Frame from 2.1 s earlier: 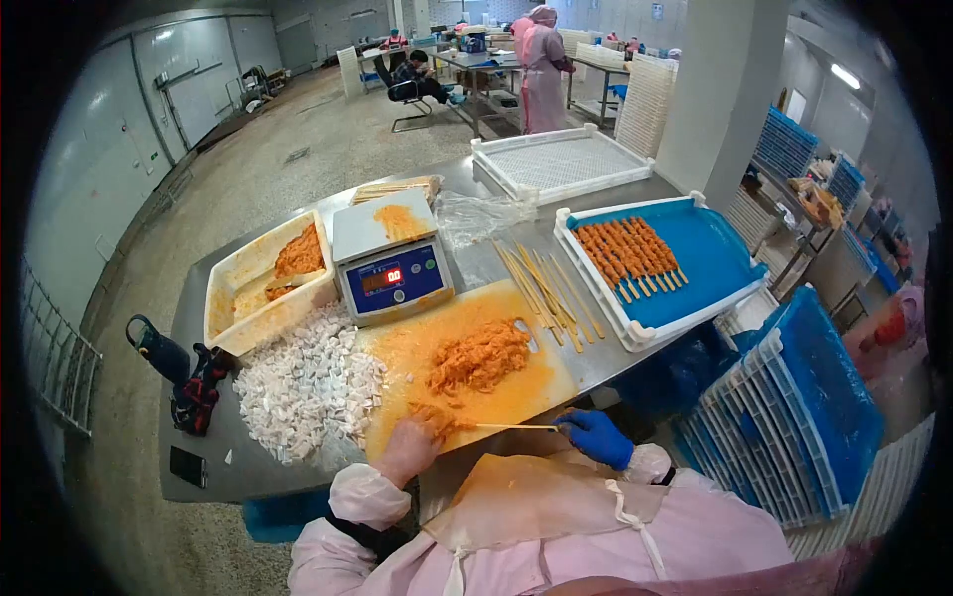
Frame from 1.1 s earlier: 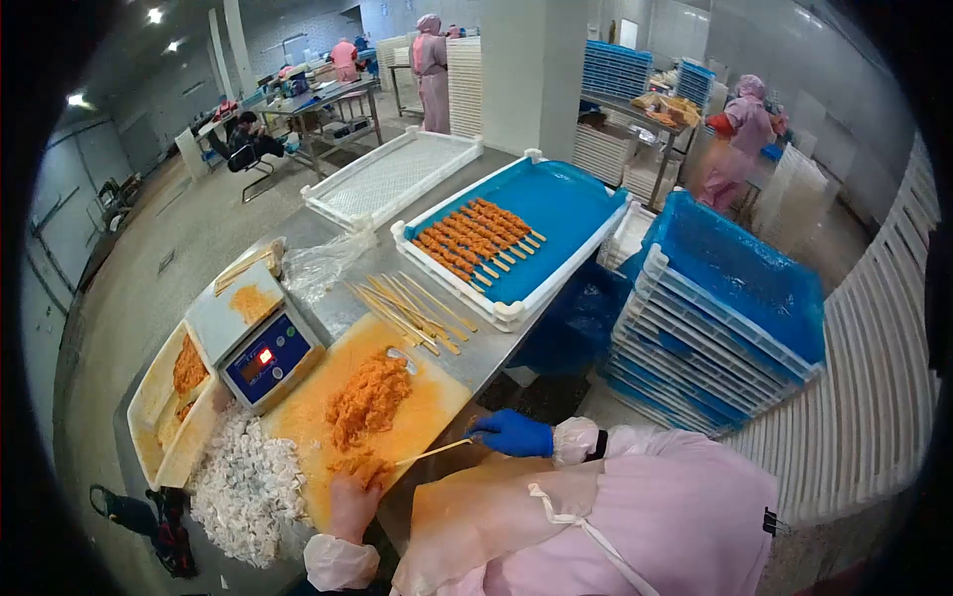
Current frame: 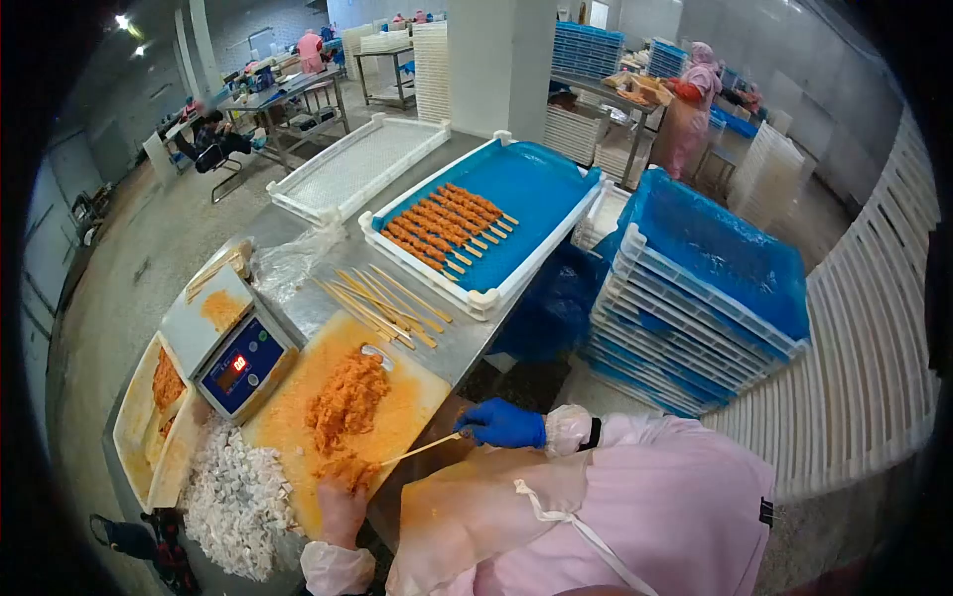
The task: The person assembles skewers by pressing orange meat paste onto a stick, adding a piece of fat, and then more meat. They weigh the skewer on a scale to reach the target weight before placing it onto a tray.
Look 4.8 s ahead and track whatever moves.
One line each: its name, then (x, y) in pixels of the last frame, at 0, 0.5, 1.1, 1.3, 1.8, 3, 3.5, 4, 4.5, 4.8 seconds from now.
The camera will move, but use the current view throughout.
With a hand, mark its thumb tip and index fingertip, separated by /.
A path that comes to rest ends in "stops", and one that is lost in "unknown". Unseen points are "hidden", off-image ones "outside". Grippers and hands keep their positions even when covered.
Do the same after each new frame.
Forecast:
wooden skewer: (420, 450) (419, 449) (416, 449) (416, 450) (413, 450) (411, 455) (352, 474) (344, 475) (332, 433) (330, 441)
piece of orange meat: (351, 471) (351, 469) (351, 469) (351, 469) (350, 466) (366, 471) (366, 470) (366, 469) (356, 432) (358, 438)
left hand: (367, 480)/(365, 464) (364, 479)/(358, 465) (365, 481)/(360, 464) (368, 480)/(363, 463) (366, 476)/(364, 460) (374, 479)/(371, 461) (371, 476)/(371, 463) (374, 475)/(371, 462) (331, 464)/(326, 450) (347, 458)/(345, 440)
right hand: (465, 433)/(457, 431) (463, 431)/(455, 430) (462, 433)/(456, 432) (461, 433)/(455, 432) (457, 434)/(451, 433) (454, 437)/(448, 438) (406, 456)/(403, 458) (400, 459)/(401, 460) (399, 428)/(395, 423) (410, 436)/(398, 428)

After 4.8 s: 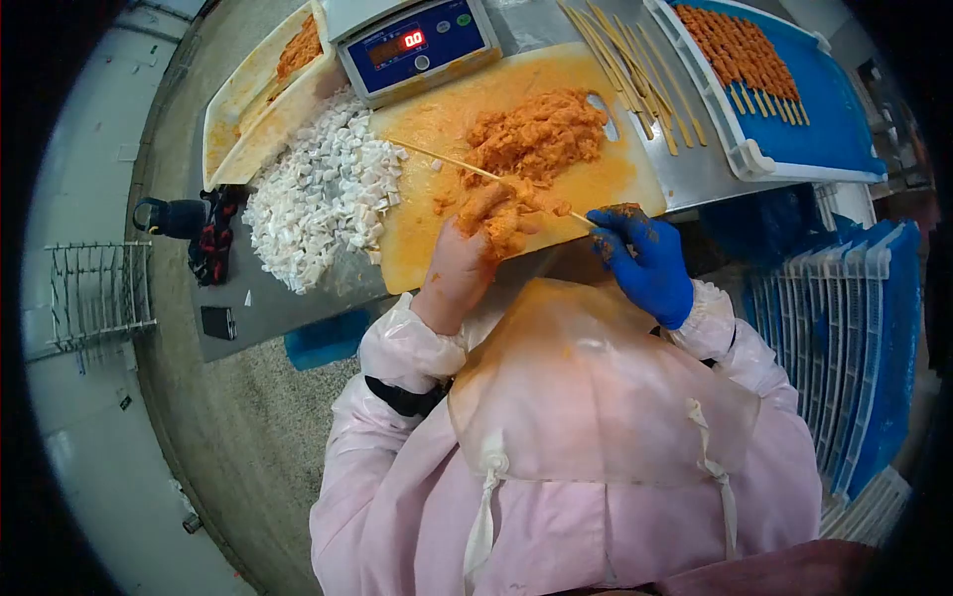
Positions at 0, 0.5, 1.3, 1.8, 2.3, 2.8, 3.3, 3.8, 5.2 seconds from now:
wooden skewer: (494, 177) (490, 194) (533, 187) (539, 199) (534, 236) (551, 245) (552, 247) (545, 246) (486, 243)
piece of orange meat: (536, 197) (528, 209) (577, 216) (586, 227) (585, 251) (600, 259) (602, 261) (590, 259) (519, 251)
white fat cube: hidden hidden hidden (440, 222) (446, 226) (461, 229) (463, 228) (468, 230) (495, 245)
left hand: (505, 214)/(512, 187) (497, 194)/(535, 187) (428, 171)/(420, 159) (429, 224)/(434, 223) (438, 227)/(434, 220) (459, 232)/(456, 223) (458, 233)/(456, 221) (463, 238)/(459, 224) (488, 256)/(487, 231)
right hand: (603, 238)/(595, 218) (597, 251)/(589, 235) (616, 239)/(606, 239) (623, 249)/(613, 247) (622, 260)/(616, 254) (638, 272)/(635, 264) (637, 275)/(632, 266) (626, 272)/(621, 262) (546, 263)/(553, 258)

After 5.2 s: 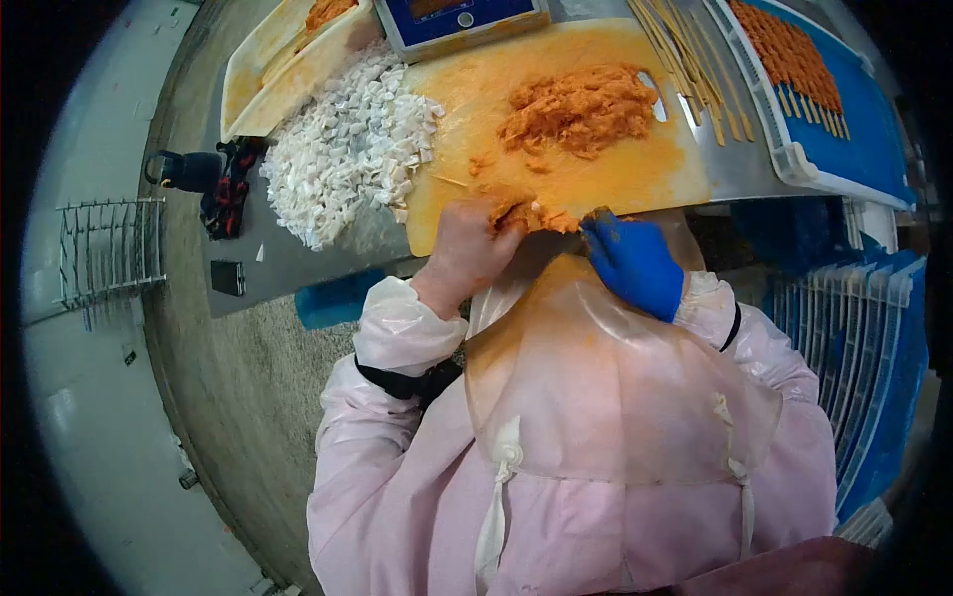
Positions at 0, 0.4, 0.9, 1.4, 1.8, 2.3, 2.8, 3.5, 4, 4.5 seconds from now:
wooden skewer: (524, 210) (532, 213) (586, 199) (618, 207) (630, 199) (642, 207) (636, 237) (624, 226) (578, 204) (539, 195)
piece of orange meat: (558, 222) (574, 229) (637, 227) (667, 239) (674, 231) (688, 242) (687, 265) (672, 248) (622, 218) (582, 209)
white fat cube: (535, 213) (571, 212) (613, 212) (644, 225) (653, 216) (666, 225) (665, 252) (648, 237) (596, 209) (559, 202)
piece of orange meat: hidden hidden (503, 128) (509, 124) (476, 142) (529, 183) (532, 189) (533, 190) (533, 191) (539, 195)
left hand: (526, 224)/(527, 198) (562, 243)/(576, 213) (503, 144)/(503, 120) (514, 140)/(506, 125) (495, 157)/(502, 133) (532, 210)/(543, 179) (530, 203)/(538, 183) (526, 210)/(544, 189) (520, 213)/(542, 193) (534, 215)/(550, 190)
right hand: (586, 238)/(593, 234) (608, 253)/(607, 244) (663, 245)/(658, 234) (692, 258)/(690, 250) (697, 252)/(694, 245) (711, 259)/(706, 252) (714, 279)/(708, 278) (699, 261)/(694, 259) (650, 228)/(646, 225) (610, 221)/(610, 218)

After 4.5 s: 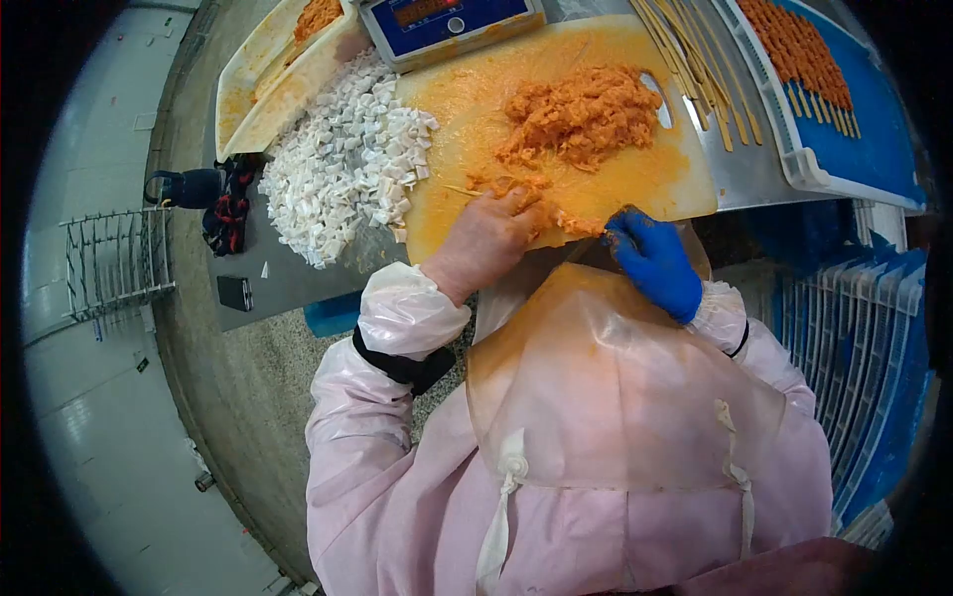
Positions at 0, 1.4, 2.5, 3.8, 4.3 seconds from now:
wooden skewer: (539, 213) (576, 172) (630, 221) (601, 204) (575, 205)
piece of orange meat: (584, 226) (636, 212) (688, 247) (657, 227) (629, 226)
white fat cube: (560, 219) (614, 201) hidden hidden hidden
piece of orange meat: (539, 213) (588, 188) (651, 232) (620, 213) (597, 213)
left hand: (534, 233)/(550, 208) (592, 220)/(597, 204) (518, 200)/(526, 175) (532, 196)/(544, 177) (562, 221)/(575, 193)
right hand: (612, 238)/(613, 235) (671, 223)/(661, 232) (714, 262)/(708, 263) (685, 237)/(681, 235) (654, 236)/(653, 239)

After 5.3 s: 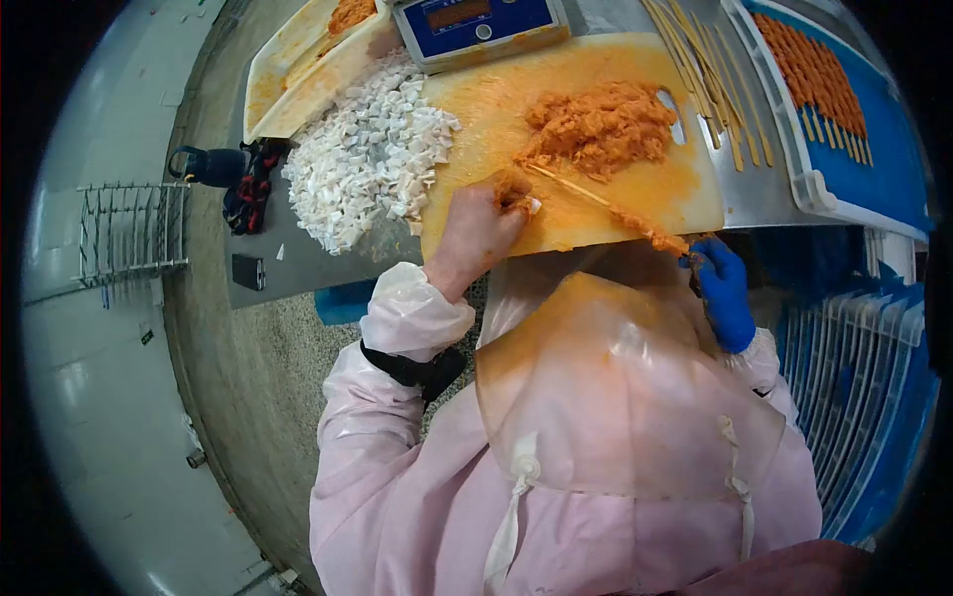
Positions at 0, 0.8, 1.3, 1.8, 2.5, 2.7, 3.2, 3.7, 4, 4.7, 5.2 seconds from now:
wooden skewer: (615, 209) (615, 243) (606, 245) (555, 223) (609, 219) (630, 225) (643, 239) (663, 249) (658, 247) (652, 250) (643, 249)
piece of orange meat: (669, 243) (671, 272) (660, 277) (603, 247) (659, 248) (680, 260) (689, 275) (708, 284) (706, 282) (701, 285) (694, 282)
piece of orange meat: (637, 223) (639, 254) (628, 257) (571, 231) (626, 229) (649, 239) (659, 253) (677, 260) (673, 259) (667, 262) (660, 260)
white fat cube: (533, 206) (532, 206) (535, 207) (561, 207) (598, 209) (623, 218) (636, 232) (655, 241) (652, 240) (645, 245) (635, 241)
piece of orange meat: hidden hidden hidden hidden hidden (549, 132) (547, 165) (531, 186) (520, 161) (519, 175) (480, 199)
left hand: (528, 204)/(524, 190) (526, 208)/(523, 195) (532, 216)/(526, 204) (529, 220)/(528, 205) (525, 157)/(526, 132) (550, 143)/(557, 120) (550, 203)/(557, 189) (533, 205)/(535, 189) (521, 180)/(528, 158) (523, 189)/(517, 177) (476, 209)/(487, 191)
right hand: (693, 257)/(687, 259) (695, 287)/(693, 282) (684, 297)/(682, 291) (629, 268)/(629, 260) (686, 265)/(682, 260) (704, 278)/(702, 277) (712, 294)/(708, 291) (730, 303)/(725, 300) (730, 301)/(724, 300) (723, 303)/(719, 301) (717, 300)/(711, 297)

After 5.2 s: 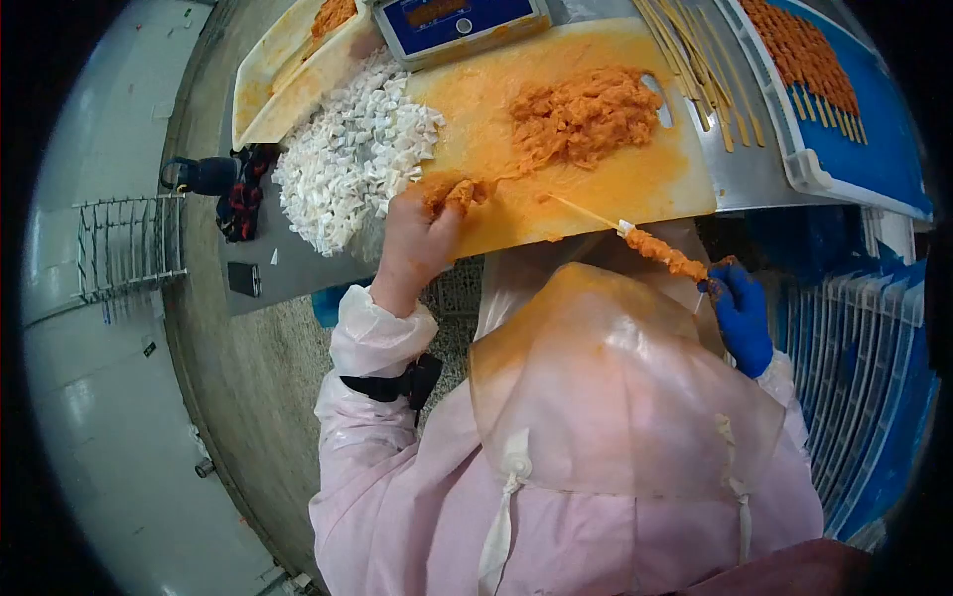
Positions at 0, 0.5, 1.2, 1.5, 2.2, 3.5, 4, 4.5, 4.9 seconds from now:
wooden skewer: (634, 235) (644, 237) (631, 248) (624, 243) (616, 236) (550, 211) (553, 211) (555, 211) (570, 166)
piece of orange meat: (688, 267) (696, 270) (688, 278) (681, 271) (675, 261) (603, 231) (605, 230) (606, 230) (630, 204)
piece of orange meat: (652, 246) (661, 247) (650, 259) (642, 253) (636, 245) (564, 218) (569, 216) (570, 216) (590, 178)
white fat cube: (625, 228) (636, 229) (626, 242) (618, 237) (610, 230) (539, 204) (542, 203) (543, 203) (567, 157)
piece of orange meat: (465, 192) (527, 204) (528, 202) (525, 202) (521, 198) (515, 197) (518, 196) (519, 199) (538, 150)
left hand: (461, 202)/(472, 184) (521, 215)/(525, 196) (521, 215)/(523, 194) (522, 216)/(526, 196) (513, 218)/(526, 196) (514, 215)/(530, 193) (460, 190)/(466, 166) (506, 207)/(520, 185) (473, 169)/(476, 153)
right hand: (712, 285)/(706, 281) (718, 287)/(713, 285) (712, 293)/(708, 294) (706, 288)/(701, 285) (701, 277)/(697, 276) (625, 239)/(626, 242) (631, 237)/(629, 240) (631, 236)/(629, 239) (661, 212)/(656, 220)

